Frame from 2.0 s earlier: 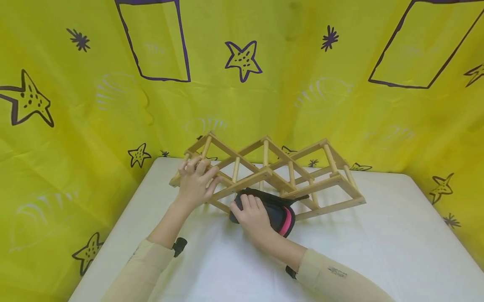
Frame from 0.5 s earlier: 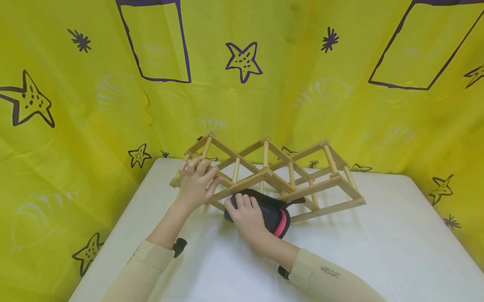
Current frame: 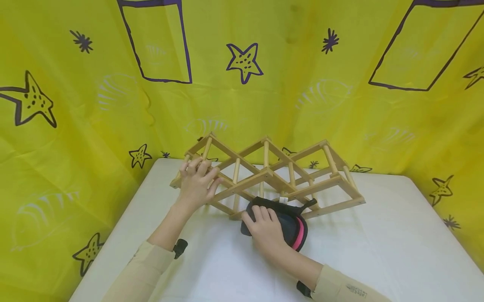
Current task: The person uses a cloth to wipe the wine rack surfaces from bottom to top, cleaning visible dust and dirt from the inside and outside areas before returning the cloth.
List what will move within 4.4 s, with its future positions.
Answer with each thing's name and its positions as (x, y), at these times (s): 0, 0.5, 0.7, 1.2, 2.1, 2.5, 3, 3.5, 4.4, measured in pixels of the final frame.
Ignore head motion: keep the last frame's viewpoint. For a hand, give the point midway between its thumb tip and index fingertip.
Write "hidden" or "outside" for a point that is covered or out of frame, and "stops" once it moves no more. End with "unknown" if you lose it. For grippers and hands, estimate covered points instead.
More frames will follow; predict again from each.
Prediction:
wooden folding wine rack: (266, 179) (256, 174) (255, 173) (256, 174) (252, 180) (251, 184) (251, 183) (253, 188) (263, 194)
black and pink cleaning cloth: (278, 223) (307, 225) (311, 225) (324, 226) (333, 228) (334, 229) (336, 228) (344, 228) (356, 229)
left hand: (224, 176) (227, 182) (229, 184) (216, 177) (228, 192) (235, 199) (222, 193) (232, 198) (261, 207)
right hand: (256, 219) (287, 220) (293, 218) (302, 220) (310, 221) (311, 221) (313, 221) (320, 219) (333, 218)

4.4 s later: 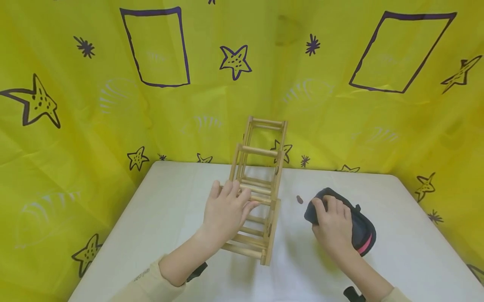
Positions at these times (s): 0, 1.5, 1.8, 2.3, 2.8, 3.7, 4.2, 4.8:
wooden folding wine rack: (255, 188) (262, 190) (261, 190) (262, 189) (262, 190) (263, 191) (255, 187) (244, 184)
black and pink cleaning cloth: (343, 221) (350, 218) (349, 218) (349, 218) (350, 218) (361, 216) (374, 215) (377, 213)
left hand: (253, 200) (270, 202) (272, 202) (264, 179) (246, 173) (245, 176) (247, 179) (253, 181)
right hand: (321, 211) (328, 207) (327, 207) (328, 207) (328, 207) (340, 205) (352, 202) (354, 201)

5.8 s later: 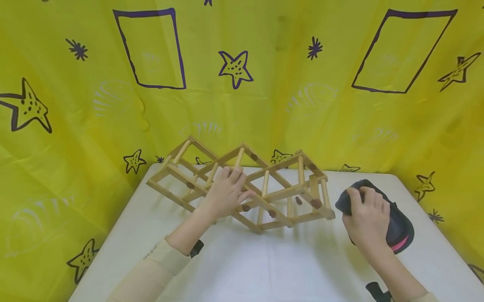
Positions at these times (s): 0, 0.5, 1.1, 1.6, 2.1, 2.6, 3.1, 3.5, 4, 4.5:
black and pink cleaning cloth: (377, 214) (372, 199) (341, 182) (337, 178) (337, 180) (341, 183) (337, 180) (338, 182) (341, 183) (337, 181)
left hand: (252, 187) (255, 194) (254, 192) (255, 194) stops
right hand: (354, 201) (352, 189) (323, 176) (315, 171) (312, 167) (318, 171) (314, 168) stops

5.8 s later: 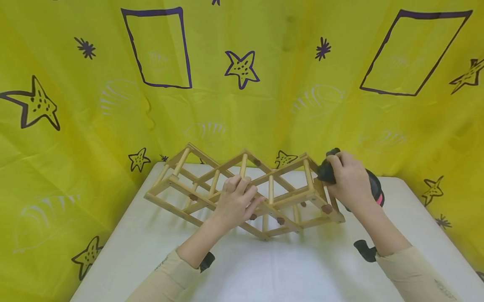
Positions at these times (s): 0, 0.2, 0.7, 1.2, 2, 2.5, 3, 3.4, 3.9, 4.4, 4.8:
black and pink cleaning cloth: (352, 180) (366, 185) (380, 228) (356, 226) (350, 226) (361, 232) (355, 228) (364, 238) (348, 226) (362, 239) (348, 227)
right hand: (332, 172) (348, 176) (361, 216) (340, 218) (325, 210) (332, 218) (325, 216) (332, 224) (321, 214) (333, 225) (323, 216)

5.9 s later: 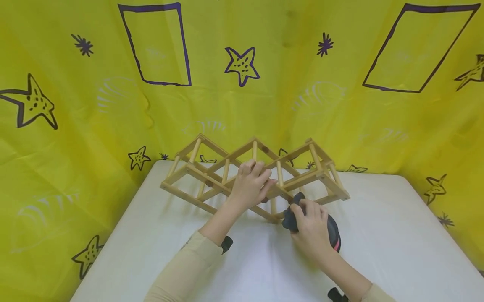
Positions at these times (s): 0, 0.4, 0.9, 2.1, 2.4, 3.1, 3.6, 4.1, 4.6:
black and pink cleaning cloth: (312, 222) (310, 216) (310, 217) (320, 223) (309, 217) (310, 218) (318, 225) (312, 221) (323, 229)
left hand: (276, 180) (277, 180) (276, 179) (276, 179) (276, 179) (276, 179) (276, 180) (275, 180) (247, 166)
right hand: (298, 216) (292, 210) (292, 207) (295, 214) (288, 209) (288, 212) (294, 218) (290, 214) (301, 221)

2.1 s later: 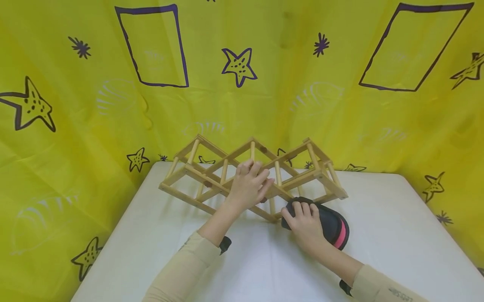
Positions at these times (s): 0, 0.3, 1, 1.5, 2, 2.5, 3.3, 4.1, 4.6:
black and pink cleaning cloth: (318, 222) (307, 216) (308, 217) (316, 225) (310, 220) (321, 228) (306, 186) (287, 156) (285, 158)
left hand: (274, 179) (273, 179) (274, 179) (274, 179) (273, 180) (244, 166) (200, 168) stops
right hand: (294, 213) (287, 209) (286, 211) (292, 217) (288, 214) (299, 220) (285, 180) (271, 153) (264, 160)

